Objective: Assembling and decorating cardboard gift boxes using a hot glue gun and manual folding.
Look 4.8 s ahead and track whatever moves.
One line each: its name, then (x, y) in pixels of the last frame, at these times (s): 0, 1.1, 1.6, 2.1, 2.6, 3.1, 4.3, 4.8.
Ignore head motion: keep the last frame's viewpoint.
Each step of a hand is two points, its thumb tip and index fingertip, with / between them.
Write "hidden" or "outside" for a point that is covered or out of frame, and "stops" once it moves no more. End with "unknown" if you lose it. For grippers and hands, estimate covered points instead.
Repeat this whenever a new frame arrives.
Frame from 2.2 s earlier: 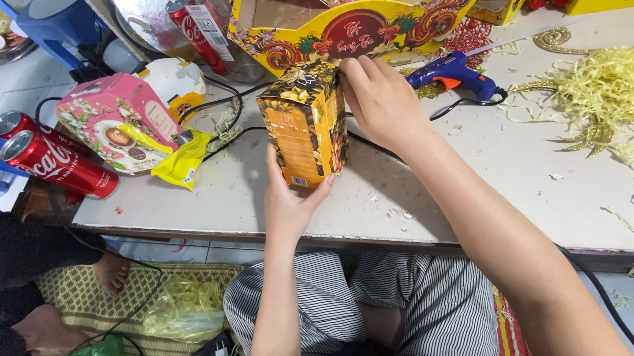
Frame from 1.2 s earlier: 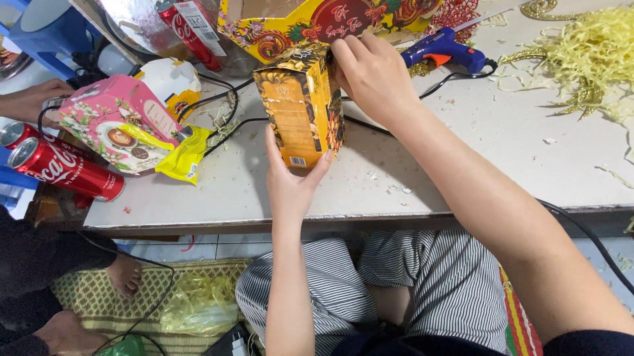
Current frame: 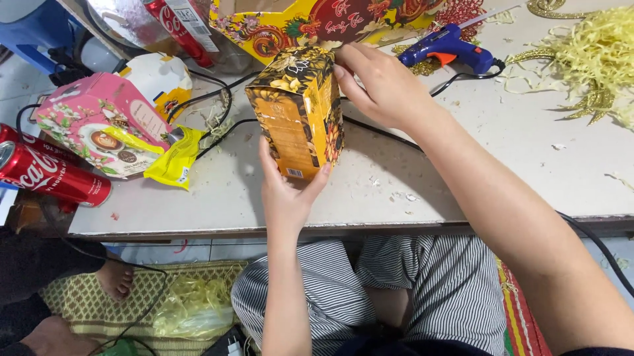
right hand: (341, 70)/(341, 62) (336, 74)/(332, 62) (323, 101)/(328, 82) (319, 105)/(319, 89) (326, 107)/(326, 91) (322, 100)/(329, 82) (319, 95)/(329, 98) (321, 103)/(329, 91)

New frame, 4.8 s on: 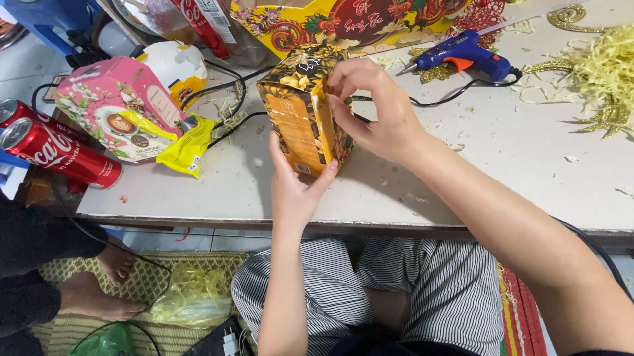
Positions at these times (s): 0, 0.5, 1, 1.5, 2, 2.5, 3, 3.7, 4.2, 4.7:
right hand: (334, 100)/(344, 88) (329, 96)/(323, 88) (330, 98)/(325, 93) (335, 99)/(330, 103) (335, 98)/(327, 110) (334, 102)/(346, 109) (328, 106)/(313, 83) (335, 108)/(327, 88) (343, 95)/(329, 90) (332, 103)/(321, 90)

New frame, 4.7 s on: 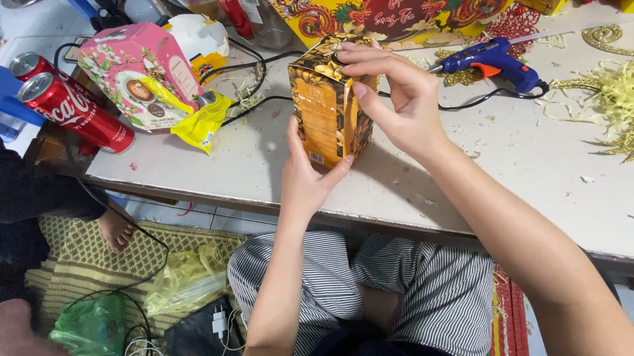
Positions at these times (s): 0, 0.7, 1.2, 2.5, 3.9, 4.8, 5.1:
orange and black floral cardboard box: (332, 103) (328, 102) (393, 95) (387, 101) stops
left hand: (349, 161)/(295, 115) (336, 164)/(298, 114) (356, 133)/(328, 93) (354, 105)/(346, 97) (359, 109)/(350, 103) (358, 107)/(339, 98) (355, 107)/(341, 95)
right hand: (355, 92)/(346, 76) (371, 65)/(364, 22) (402, 76)/(412, 10) (393, 97)/(408, 29) (391, 99)/(404, 35) stops

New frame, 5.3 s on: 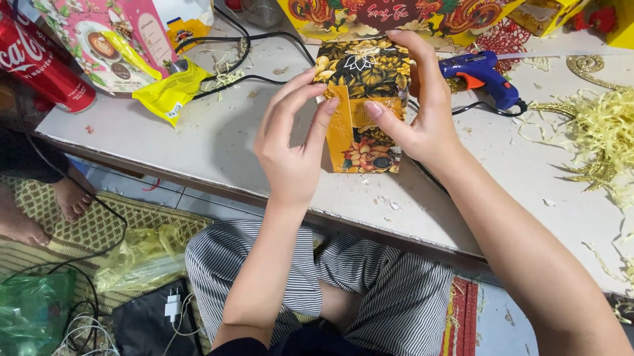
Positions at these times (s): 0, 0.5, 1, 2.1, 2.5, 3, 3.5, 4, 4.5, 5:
orange and black floral cardboard box: (364, 105) (364, 104) (346, 114) (364, 102) stops
left hand: (335, 104)/(321, 88) (336, 103)/(322, 87) (309, 104)/(297, 94) (322, 88)/(325, 68) (313, 87)/(313, 67) (319, 85)/(317, 72) (320, 89)/(322, 62) (321, 86)/(326, 63) stops
right hand: (371, 103)/(392, 37) (370, 104)/(395, 35) (358, 109)/(373, 42) (366, 99)/(394, 28) (364, 105)/(390, 31) (371, 97)/(392, 29) stops

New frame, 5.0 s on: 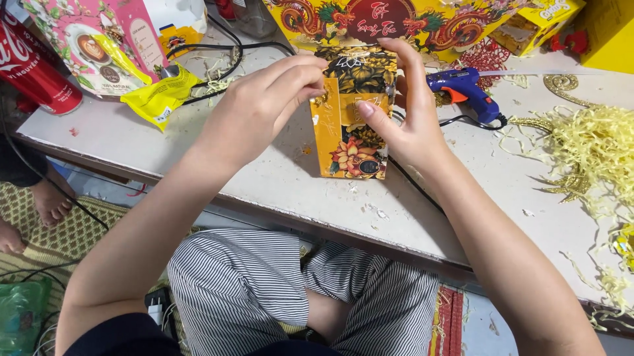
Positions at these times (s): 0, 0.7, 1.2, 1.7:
left hand: (313, 92)/(317, 76) (310, 93)/(315, 72) (309, 95)/(314, 72) (296, 101)/(324, 83)

